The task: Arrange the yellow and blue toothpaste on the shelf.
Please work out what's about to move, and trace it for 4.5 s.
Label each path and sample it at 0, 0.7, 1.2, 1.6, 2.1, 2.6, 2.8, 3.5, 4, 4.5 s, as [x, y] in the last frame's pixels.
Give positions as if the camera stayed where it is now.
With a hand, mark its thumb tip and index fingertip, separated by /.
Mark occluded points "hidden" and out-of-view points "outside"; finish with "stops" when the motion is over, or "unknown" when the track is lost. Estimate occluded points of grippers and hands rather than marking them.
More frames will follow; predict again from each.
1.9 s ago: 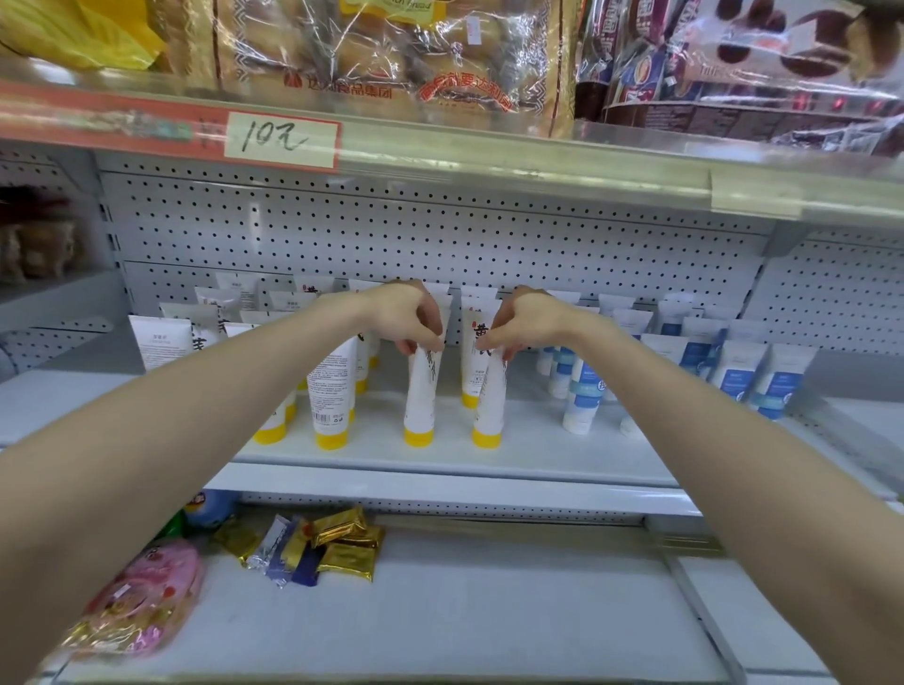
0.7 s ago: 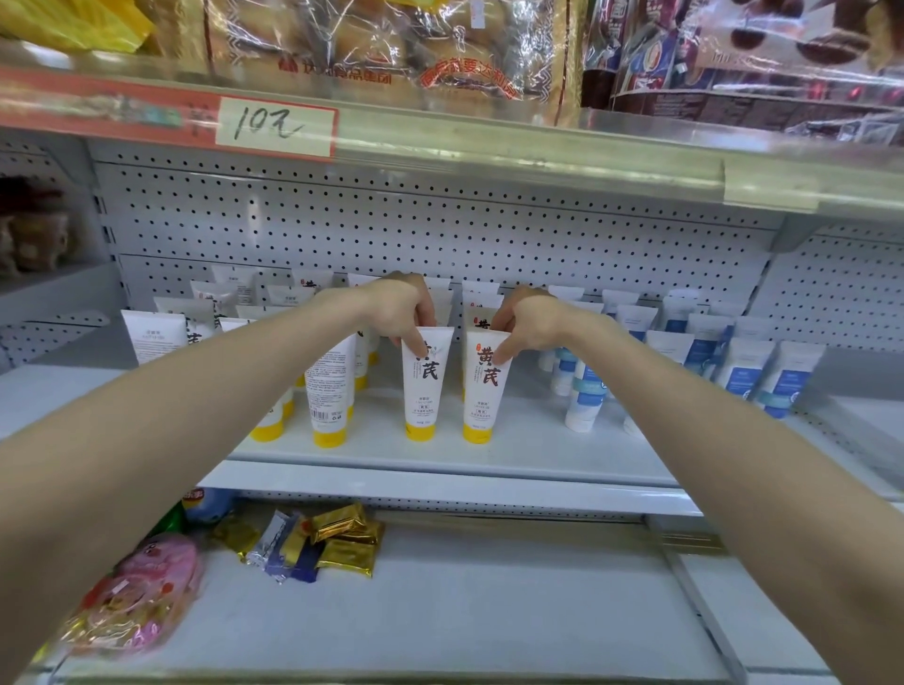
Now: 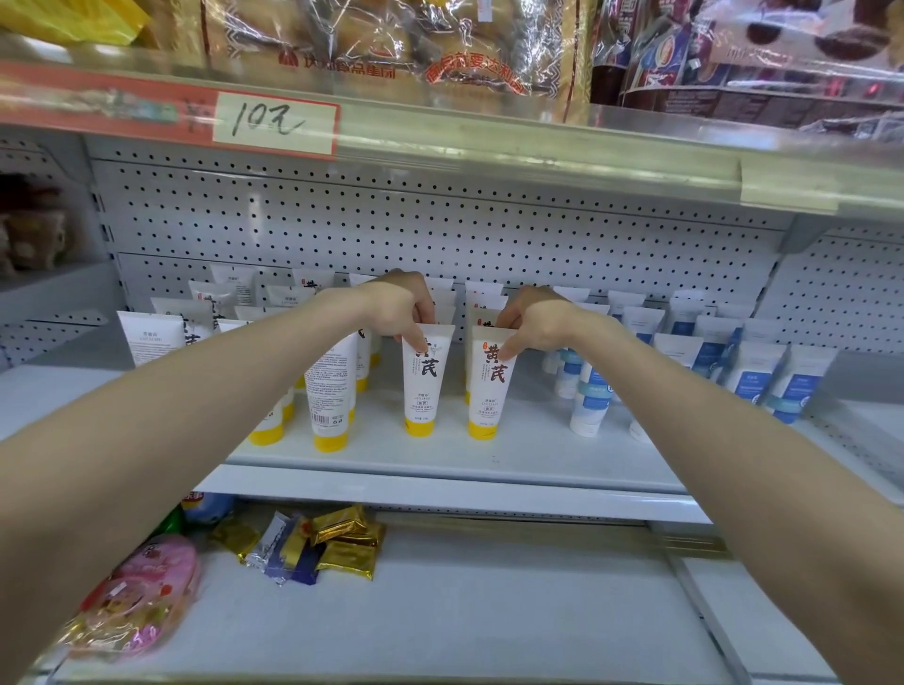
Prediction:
white tube with yellow cap: [489, 383] [489, 382] [489, 381] [489, 381] [472, 402] stops
left hand: [427, 346]/[426, 334] [429, 344]/[432, 331] [431, 344]/[434, 332] [432, 343]/[432, 331] [416, 323]/[418, 299] [337, 303]/[335, 271] [302, 303]/[296, 266] [279, 266]/[285, 249] [316, 277]/[322, 266] [312, 284]/[315, 281]
right hand: [499, 354]/[500, 341] [500, 354]/[495, 341] [499, 353]/[496, 338] [497, 349]/[492, 327] [492, 324]/[492, 303] [423, 309]/[422, 286] [388, 309]/[390, 286] [338, 277]/[352, 270] [352, 277]/[363, 272] [359, 288]/[359, 279]

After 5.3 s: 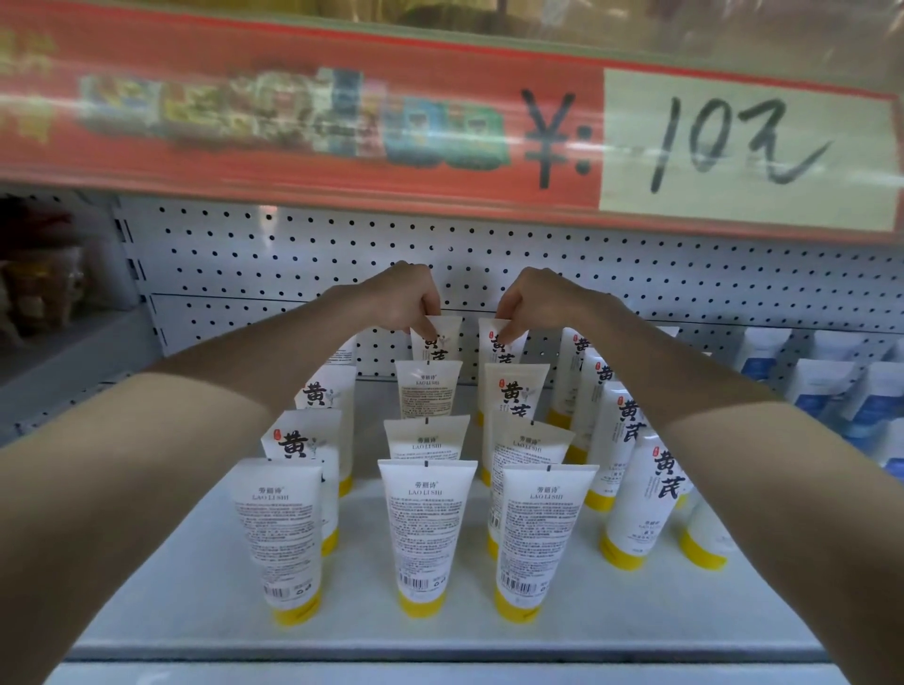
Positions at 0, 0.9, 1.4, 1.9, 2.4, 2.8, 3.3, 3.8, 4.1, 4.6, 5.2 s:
white tube with yellow cap: [501, 343] [500, 342] [482, 356] stops
white tube with yellow cap: [343, 353] [343, 353] [343, 353] [324, 344] [329, 347] [338, 346] [340, 344] [349, 342] stops
left hand: [435, 337]/[434, 328] [434, 331]/[433, 307] [374, 325]/[373, 302] [330, 334]/[335, 326] [352, 328]/[347, 334] [355, 341]/[344, 334] [344, 354]/[341, 343] [351, 346]/[349, 329] [351, 341]/[347, 327] stops
right hand: [496, 341]/[492, 323] [490, 335]/[492, 314] [455, 321]/[458, 302] [400, 341]/[419, 344] [416, 354]/[406, 339] [434, 346]/[431, 346] [420, 381]/[417, 365] [434, 373]/[434, 353] stops

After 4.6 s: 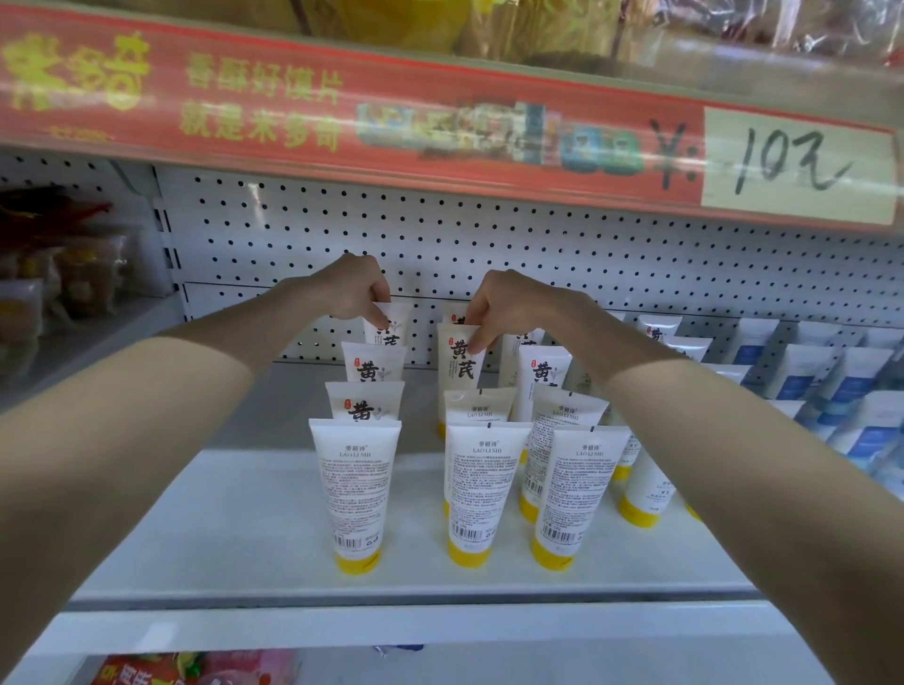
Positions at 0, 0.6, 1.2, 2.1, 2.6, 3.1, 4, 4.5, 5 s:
white tube with yellow cap: [387, 328] [388, 326] [388, 327] [402, 314] stops
white tube with yellow cap: [373, 364] [373, 364] [373, 364] [385, 369] [387, 363] [392, 362] [402, 365] stops
left hand: [388, 325]/[384, 314] [389, 324]/[386, 311] [398, 323]/[395, 297] [394, 372]/[382, 366] [391, 357]/[388, 337] [397, 342]/[393, 334] [398, 349]/[396, 335] [395, 352]/[390, 344] [403, 343]/[400, 319]
right hand: [470, 351]/[464, 331] [468, 354]/[464, 333] [474, 355]/[470, 333] [535, 369]/[533, 345] [542, 370]/[533, 351] [535, 357]/[525, 337] [536, 362]/[528, 337] [534, 361]/[522, 327] [533, 353]/[524, 321]

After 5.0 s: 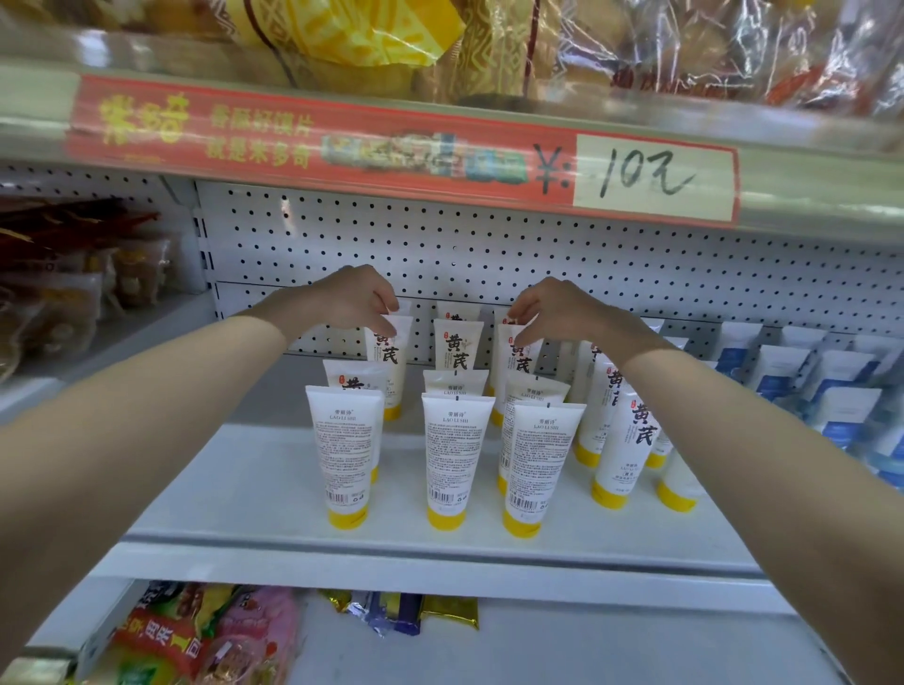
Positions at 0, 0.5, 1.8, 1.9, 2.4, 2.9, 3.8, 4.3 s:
white tube with yellow cap: [356, 376] [356, 376] [355, 368] [359, 367] [372, 366] stops
left hand: [397, 333]/[396, 313] [399, 335]/[393, 333] [373, 363]/[371, 356] [374, 359]/[373, 354] [382, 347]/[382, 345] [388, 345]/[389, 344] [380, 356]/[386, 352] [390, 351]/[396, 334]
right hand: [513, 345]/[508, 317] [477, 325]/[479, 316] [449, 371]/[448, 359] [453, 365]/[453, 357] [459, 353]/[457, 344] [463, 353]/[460, 345] [462, 367]/[456, 357] [475, 352]/[474, 335]

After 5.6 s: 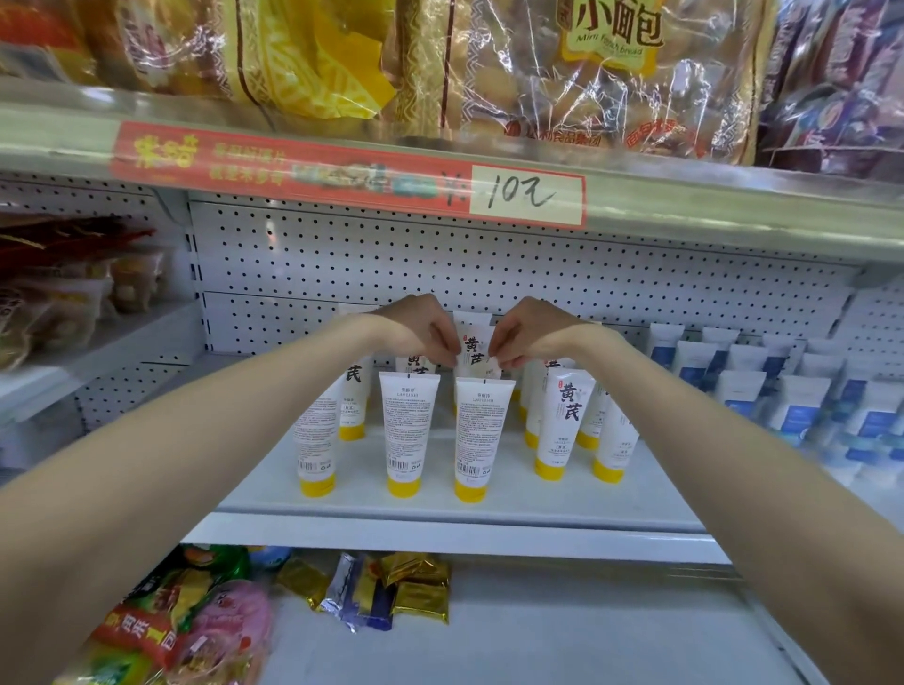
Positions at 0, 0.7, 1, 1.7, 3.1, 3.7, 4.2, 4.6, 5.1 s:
white tube with yellow cap: [479, 367] [487, 366] [483, 367] [474, 364] [467, 361] [477, 409] stops
left hand: [456, 360]/[463, 355] [440, 378]/[425, 378] [426, 374]/[416, 370] [421, 379]/[415, 371] [418, 389]/[409, 384] [421, 385]/[418, 374] [419, 376]/[422, 366] [417, 378]/[423, 366] [419, 390]/[417, 379]
right hand: [496, 356]/[489, 356] [488, 378]/[499, 359] [495, 372]/[487, 355] [490, 368]/[486, 358] [482, 362]/[479, 350] [469, 359]/[476, 358] [496, 394]/[479, 379] [492, 369]/[490, 383] [499, 402]/[492, 371]

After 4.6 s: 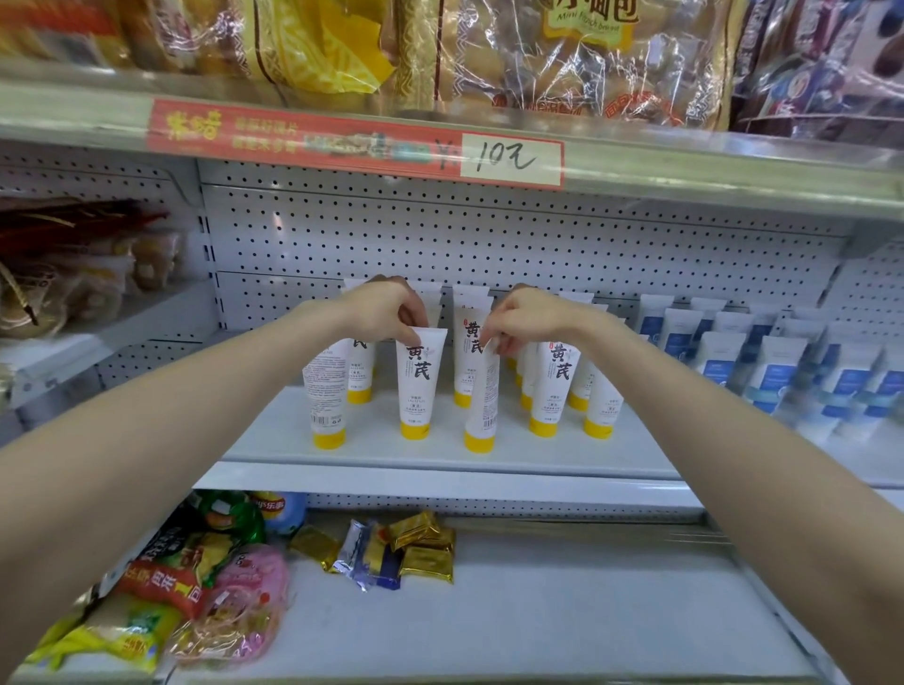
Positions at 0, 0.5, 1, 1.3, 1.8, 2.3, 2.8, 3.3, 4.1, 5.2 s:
white tube with yellow cap: [326, 393] [326, 393] [326, 393] [326, 393] [326, 393] [326, 393] [326, 393] [326, 393] [338, 388] [349, 379]
left hand: [419, 339]/[424, 329] [420, 350]/[419, 341] [419, 348]/[417, 338] [420, 343]/[419, 334] [416, 345]/[415, 334] [419, 344]/[417, 332] [417, 345]/[417, 333] [379, 321]/[377, 307] [351, 330]/[340, 337] [348, 354]/[333, 347]
right hand: [487, 329]/[485, 343] [494, 359]/[488, 333] [488, 351]/[478, 329] [484, 349]/[475, 328] [481, 346]/[470, 329] [481, 348]/[471, 330] [478, 348]/[471, 331] [443, 319]/[442, 301] [406, 331]/[409, 317] [405, 350]/[408, 322]

